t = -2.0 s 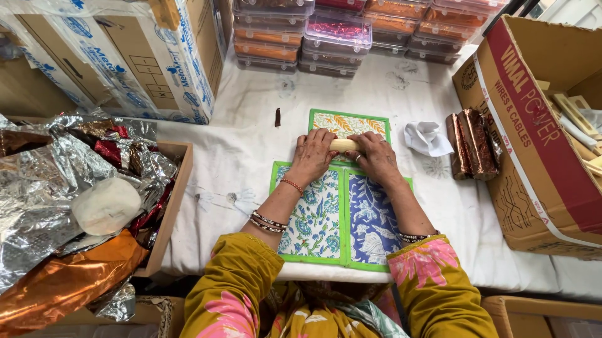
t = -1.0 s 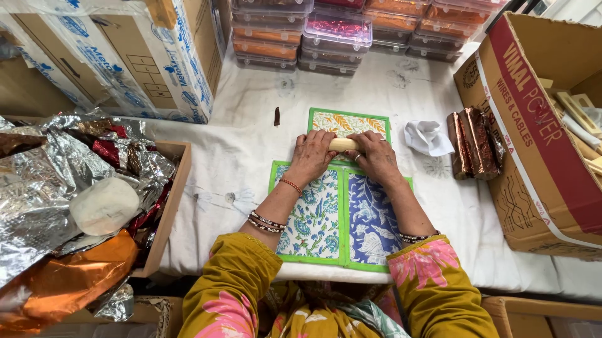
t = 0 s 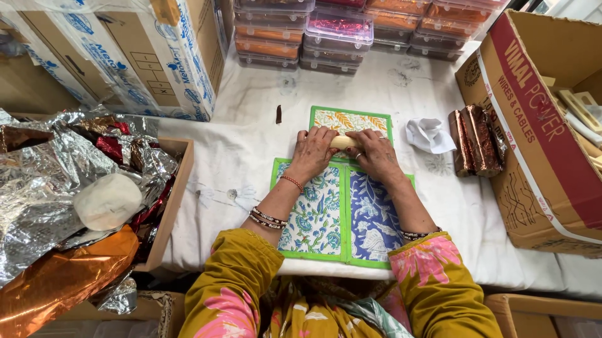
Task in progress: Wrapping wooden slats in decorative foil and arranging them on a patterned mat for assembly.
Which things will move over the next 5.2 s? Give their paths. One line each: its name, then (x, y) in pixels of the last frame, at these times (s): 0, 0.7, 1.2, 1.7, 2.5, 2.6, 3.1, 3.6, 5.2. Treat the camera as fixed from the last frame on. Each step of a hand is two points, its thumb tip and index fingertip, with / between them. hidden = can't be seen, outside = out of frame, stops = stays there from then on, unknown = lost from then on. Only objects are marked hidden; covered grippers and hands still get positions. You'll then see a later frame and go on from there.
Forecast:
bronze and silver foil sheet: hidden hidden hidden outside (18, 200) (19, 198) (30, 197) (46, 192) (358, 143)
left hand: (335, 151)/(336, 134) (338, 149)/(334, 130) (342, 152)/(344, 136) (128, 160)/(107, 128) (12, 204)/outside (9, 202)/outside outside (7, 159)/(12, 167) (343, 125)/(346, 102)
right hand: (350, 151)/(349, 134) (349, 149)/(347, 133) (352, 145)/(349, 129) (348, 146)/(348, 130) (349, 147)/(350, 131) (349, 147)/(350, 131) (350, 146)/(350, 130) (350, 146)/(351, 130) (356, 138)/(359, 120)

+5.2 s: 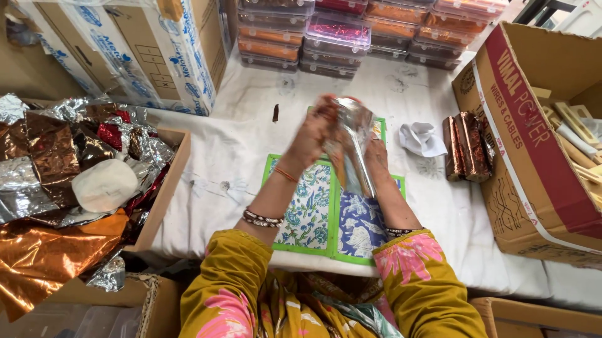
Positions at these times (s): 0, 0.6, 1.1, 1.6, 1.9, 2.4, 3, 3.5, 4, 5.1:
pale wooden cylinder: hidden hidden hidden (377, 124) (385, 107) (349, 129) (367, 120) (364, 128) (356, 114) (338, 134)
bronze and silver foil sheet: (348, 141) (328, 104) (329, 142) (325, 127) (342, 136) (341, 142) (334, 135) (330, 127) (334, 125) (344, 118)
left hand: (336, 124)/(341, 102) (276, 113)/(267, 107) (297, 125)/(288, 111) (310, 126)/(296, 107) (316, 132)/(294, 101) (321, 137)/(303, 98) (340, 153)/(329, 129) (335, 154)/(324, 140) (343, 156)/(330, 119) (313, 126)/(309, 112)
right hand: (352, 139)/(356, 123) (345, 147)/(351, 139) (374, 144)/(376, 130) (376, 134)/(387, 123) (383, 119)/(399, 107) (353, 137)/(361, 122) (368, 134)/(376, 120) (364, 139)/(373, 125) (361, 128)/(370, 110) (347, 147)/(348, 131)

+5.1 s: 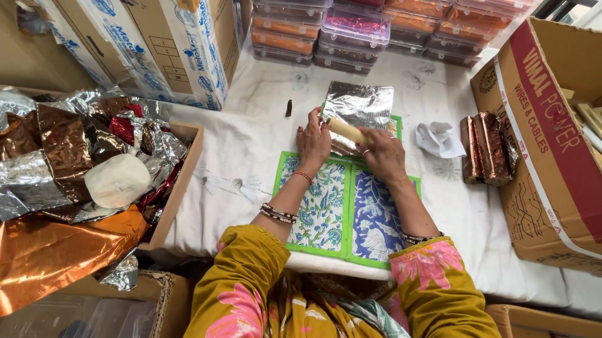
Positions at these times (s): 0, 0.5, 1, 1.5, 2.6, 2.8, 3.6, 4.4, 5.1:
pale wooden cylinder: (351, 133) (346, 150) (349, 142) hidden hidden hidden hidden hidden hidden
bronze and silver foil sheet: (357, 116) (354, 118) (355, 116) (349, 119) (350, 119) (350, 118) (352, 121) (357, 131) (355, 132)
left hand: (324, 124)/(321, 109) (340, 156)/(346, 145) (331, 145)/(335, 139) (334, 133)/(329, 131) (344, 148)/(349, 136) (341, 146)/(347, 133) (338, 144)/(344, 127) (341, 147)/(339, 127) (344, 145)/(335, 128)
right hand: (360, 146)/(361, 130) (358, 155)/(353, 136) (356, 147)/(356, 135) (362, 143)/(363, 136) (377, 137)/(378, 132) (364, 148)/(365, 137) (369, 138)/(372, 130) (371, 139)/(372, 134) (371, 144)/(371, 135)

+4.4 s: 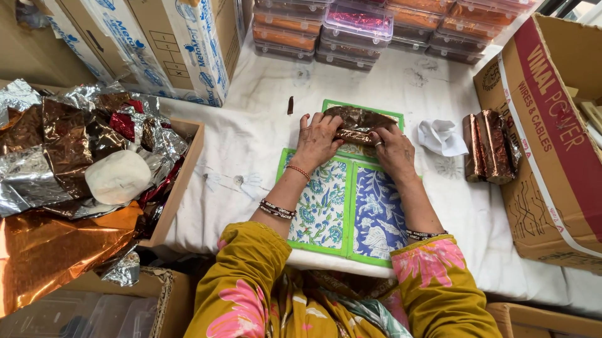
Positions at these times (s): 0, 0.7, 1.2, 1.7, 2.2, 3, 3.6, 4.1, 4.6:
left hand: (342, 143)/(339, 124) (345, 141)/(336, 124) (333, 138)/(338, 119) (337, 135)/(336, 126) (336, 139)/(337, 122) (335, 137)/(338, 122) (328, 140)/(339, 122) (332, 136)/(339, 120) (337, 137)/(341, 122)

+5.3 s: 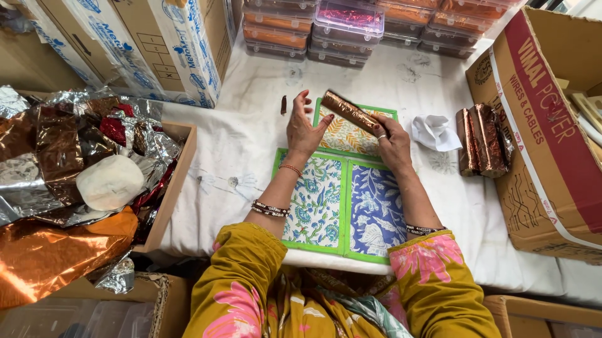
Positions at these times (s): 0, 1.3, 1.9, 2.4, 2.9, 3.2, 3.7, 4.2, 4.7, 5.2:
bronze and silver foil sheet: (354, 114) (339, 117) (325, 126) (328, 130) (347, 134) (347, 129) (349, 130) (348, 116) (338, 123) (340, 124)
left hand: (334, 117)/(314, 96) (313, 106)/(310, 101) (324, 110)/(322, 109) (296, 98)/(295, 107) (346, 140)/(344, 121) (333, 138)/(335, 118) (335, 137)/(339, 118) (340, 119)/(308, 94) (335, 118)/(324, 115) (337, 122)/(327, 114)
right hand: (373, 126)/(372, 115) (364, 126)/(354, 122) (351, 132)/(341, 132) (354, 135)/(350, 125) (358, 137)/(355, 125) (363, 134)/(361, 121) (358, 141)/(360, 119) (363, 132)/(364, 113) (354, 136)/(353, 119) (361, 129)/(360, 120)

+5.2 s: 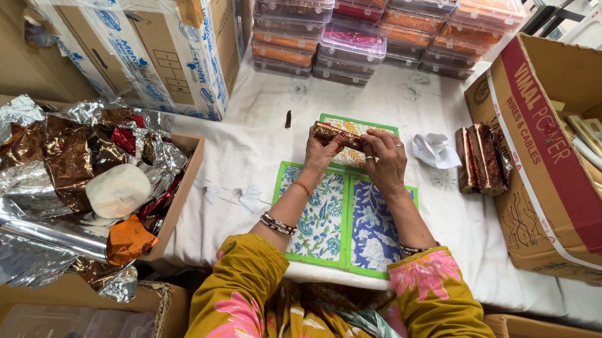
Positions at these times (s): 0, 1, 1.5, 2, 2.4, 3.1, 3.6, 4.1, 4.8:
bronze and silver foil sheet: (344, 138) (341, 135) (345, 140) (345, 138) (341, 135) (331, 137) (327, 145) (337, 137) (328, 145)
left hand: (341, 136)/(332, 128) (339, 133)/(330, 129) (347, 137)/(335, 130) (346, 136)/(335, 129) (337, 130)/(326, 127) (345, 137)/(344, 130) (316, 121)/(311, 121) (304, 117)/(302, 112) (334, 130)/(331, 130)
right hand: (365, 144)/(364, 134) (363, 146)/(363, 140) (358, 148)/(358, 143) (360, 147)/(362, 144) (357, 152)/(363, 134) (352, 153)/(349, 138) (350, 156)/(345, 144) (358, 150)/(352, 139) (352, 152)/(340, 148)

